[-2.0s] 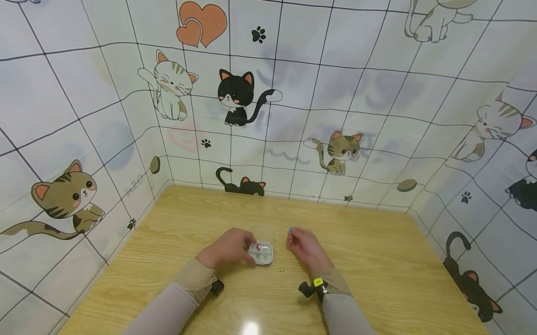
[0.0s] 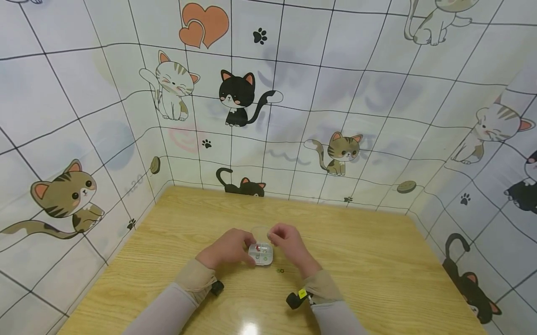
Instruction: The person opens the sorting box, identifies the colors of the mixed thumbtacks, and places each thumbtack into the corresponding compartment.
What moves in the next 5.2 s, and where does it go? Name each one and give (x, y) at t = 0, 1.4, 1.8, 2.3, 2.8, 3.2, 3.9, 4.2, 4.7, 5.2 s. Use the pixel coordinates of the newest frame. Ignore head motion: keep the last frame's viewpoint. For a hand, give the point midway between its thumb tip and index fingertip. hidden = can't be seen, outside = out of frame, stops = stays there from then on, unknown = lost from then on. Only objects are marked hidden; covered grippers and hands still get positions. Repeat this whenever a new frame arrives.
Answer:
right hand: (271, 236) (263, 254) (277, 252) (283, 266) (282, 267) (282, 264) (285, 254) (283, 254) stops

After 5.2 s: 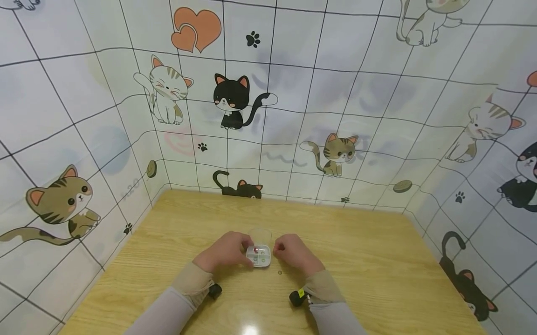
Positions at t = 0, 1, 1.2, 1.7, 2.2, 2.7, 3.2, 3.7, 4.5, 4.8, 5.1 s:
green thumbtack: hidden hidden hidden (284, 234) (288, 232) (296, 229) (296, 228) (290, 227) (278, 236) (272, 241) (269, 247)
right hand: (278, 254) (282, 243) (283, 241) (286, 237) (290, 233) (300, 228) (300, 228) (294, 228) (280, 239) (275, 245) (271, 250)

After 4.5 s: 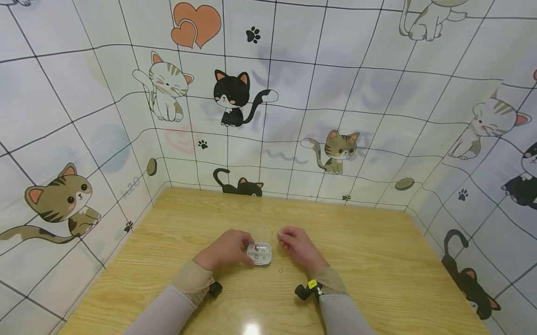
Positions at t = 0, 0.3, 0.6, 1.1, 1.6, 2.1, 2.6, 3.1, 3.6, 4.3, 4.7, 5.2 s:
green thumbtack: (279, 234) (273, 239) (270, 245) (267, 251) hidden hidden hidden hidden hidden hidden hidden hidden
right hand: (281, 237) (276, 244) (272, 248) (269, 254) (270, 255) (275, 258) (282, 268) (282, 269) (282, 264) (279, 253) stops

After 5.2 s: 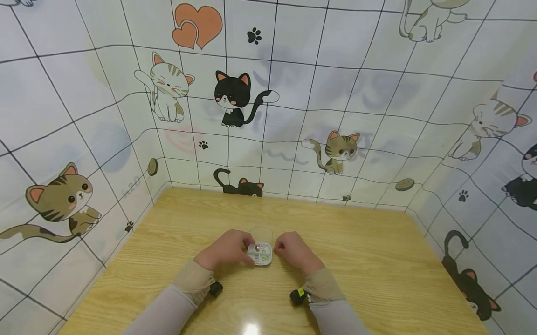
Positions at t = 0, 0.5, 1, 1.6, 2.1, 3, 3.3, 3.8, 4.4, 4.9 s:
dark thumbtack: hidden hidden hidden hidden (280, 234) (290, 225) (294, 225) (296, 224) (296, 224) (290, 224)
right hand: (279, 251) (278, 250) (278, 247) (279, 241) (282, 235) (293, 225) (297, 224) (300, 224) (300, 224) (294, 224)

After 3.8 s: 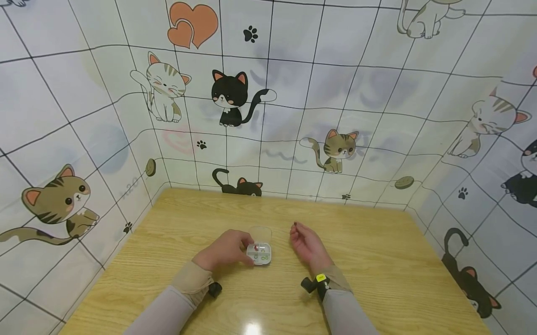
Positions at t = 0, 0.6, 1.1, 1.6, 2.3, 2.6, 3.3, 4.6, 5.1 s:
dark thumbtack: (295, 223) (295, 223) (289, 223) (282, 226) (270, 236) (266, 241) hidden hidden hidden
left hand: (258, 256) (258, 256) (258, 256) (258, 256) (257, 256) (257, 257) (257, 257) (255, 242) (255, 243)
right hand: (299, 223) (299, 223) (293, 223) (285, 226) (273, 236) (269, 241) (270, 246) (275, 241) (273, 240)

